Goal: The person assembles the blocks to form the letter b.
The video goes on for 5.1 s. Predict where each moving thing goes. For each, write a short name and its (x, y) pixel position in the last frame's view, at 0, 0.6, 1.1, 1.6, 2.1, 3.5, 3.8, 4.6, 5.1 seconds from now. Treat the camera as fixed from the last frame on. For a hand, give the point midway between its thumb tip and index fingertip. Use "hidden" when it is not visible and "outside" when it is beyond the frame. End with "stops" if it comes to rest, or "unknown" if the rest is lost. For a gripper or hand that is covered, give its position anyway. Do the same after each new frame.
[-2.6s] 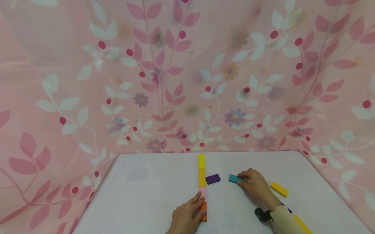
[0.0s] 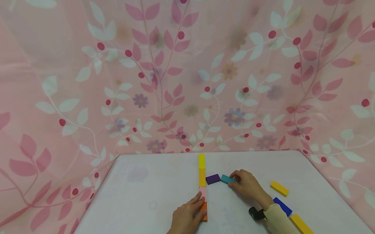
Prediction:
yellow block: (279, 189) (279, 189) (279, 189) (279, 189) (278, 189) (264, 195) (257, 196) (242, 194) (240, 194)
right hand: (229, 183) (229, 183) (239, 179) (271, 180) (277, 188) (261, 196) (255, 196) (239, 196) (237, 195)

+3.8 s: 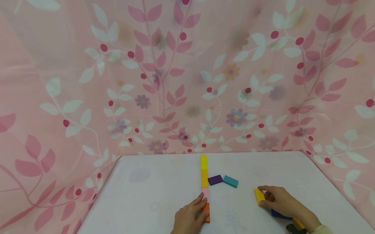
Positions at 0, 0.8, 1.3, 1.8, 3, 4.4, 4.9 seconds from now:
yellow block: (260, 197) (245, 195) (243, 195) stops
right hand: (258, 197) (242, 197) (240, 196) (238, 196) (239, 196) (246, 193) (283, 207)

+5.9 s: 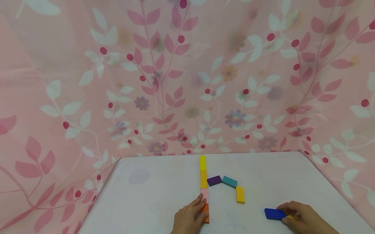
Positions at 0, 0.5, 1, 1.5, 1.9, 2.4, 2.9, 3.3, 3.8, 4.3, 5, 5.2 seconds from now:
dark blue block: (275, 214) (264, 218) (252, 218) (236, 218) (230, 217) (223, 216) (218, 216) stops
right hand: (278, 217) (266, 221) (254, 221) (239, 220) (232, 219) (225, 217) (220, 216) stops

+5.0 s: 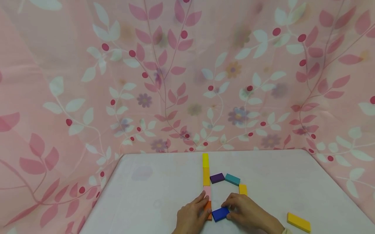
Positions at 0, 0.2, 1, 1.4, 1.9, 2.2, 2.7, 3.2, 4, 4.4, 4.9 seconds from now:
yellow block: (299, 222) (299, 222) (299, 222) (298, 222) (290, 223) (283, 221) (282, 221) (271, 222) (254, 215) (245, 210) (240, 208)
right hand: (223, 214) (223, 214) (272, 207) (297, 217) (286, 218) (282, 221) (281, 222) (270, 224) (253, 219) (245, 214) (239, 213)

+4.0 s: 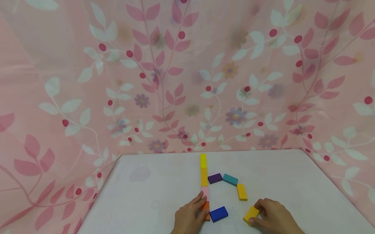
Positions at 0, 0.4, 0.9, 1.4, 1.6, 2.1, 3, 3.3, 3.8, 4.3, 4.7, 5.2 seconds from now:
yellow block: (251, 215) (243, 210) (237, 208) (235, 207) stops
right hand: (250, 219) (242, 214) (237, 213) (235, 212) (234, 212) (232, 209) (222, 216) (223, 217) (223, 217) (232, 195) (240, 192) (238, 194)

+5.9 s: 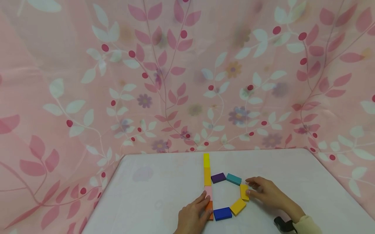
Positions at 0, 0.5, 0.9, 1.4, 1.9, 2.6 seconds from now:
right hand: (244, 189) (246, 189) (250, 186) (254, 184) (254, 183) (258, 180)

